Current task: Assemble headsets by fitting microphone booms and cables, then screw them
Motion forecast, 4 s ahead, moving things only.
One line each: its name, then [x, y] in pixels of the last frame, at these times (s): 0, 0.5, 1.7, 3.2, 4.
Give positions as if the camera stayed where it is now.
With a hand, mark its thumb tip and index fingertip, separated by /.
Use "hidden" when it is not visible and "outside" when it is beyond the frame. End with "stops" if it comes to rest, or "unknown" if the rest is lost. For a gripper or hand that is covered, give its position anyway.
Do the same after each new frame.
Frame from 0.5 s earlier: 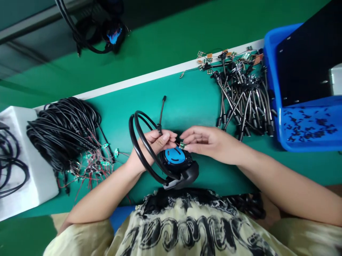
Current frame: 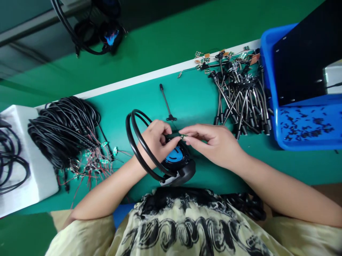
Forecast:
black headset with blue earcup plate: [165, 154] [164, 153] [163, 155] [155, 152] [156, 148]
microphone boom with circuit board: [167, 105] [166, 112] [167, 115] stops
left hand: [176, 136]/[168, 135] [178, 142]/[180, 139] [176, 159]/[179, 154] [174, 157]/[181, 155] [173, 157]/[186, 156]
right hand: [187, 139]/[179, 133] [188, 138]/[182, 132] [193, 171]/[186, 145] unknown

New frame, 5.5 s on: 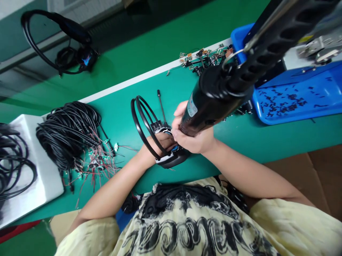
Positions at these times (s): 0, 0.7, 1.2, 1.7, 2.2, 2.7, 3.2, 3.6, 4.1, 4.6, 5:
black headset with blue earcup plate: [160, 139] [160, 138] [161, 139] [158, 146] [155, 143] [153, 145] [151, 146] [156, 142] [156, 142] [156, 143] [153, 146]
microphone boom with circuit board: [162, 108] [162, 107] [159, 101] [176, 128] [194, 157] [193, 159] [192, 160] [192, 160] [193, 156] hidden hidden
black electric screwdriver: [214, 96] [215, 92] [252, 35] hidden hidden hidden hidden hidden hidden hidden hidden
left hand: [175, 144]/[178, 142] [175, 146]/[178, 143] [175, 146]/[173, 140] [177, 164]/[176, 147] [176, 164]/[179, 146] [172, 165]/[177, 157] [170, 163]/[177, 158] [173, 162]/[178, 151] [178, 160]/[183, 148] [170, 160]/[177, 154] [171, 161]/[179, 154]
right hand: [170, 131]/[171, 117] [171, 131]/[177, 118] [170, 119]/[159, 114] [210, 155]/[188, 147] [193, 162]/[181, 151] [193, 165]/[183, 152] [189, 161]/[178, 149] [193, 165]/[182, 153] [193, 162]/[182, 154] [190, 159]/[181, 152] [189, 160]/[181, 152]

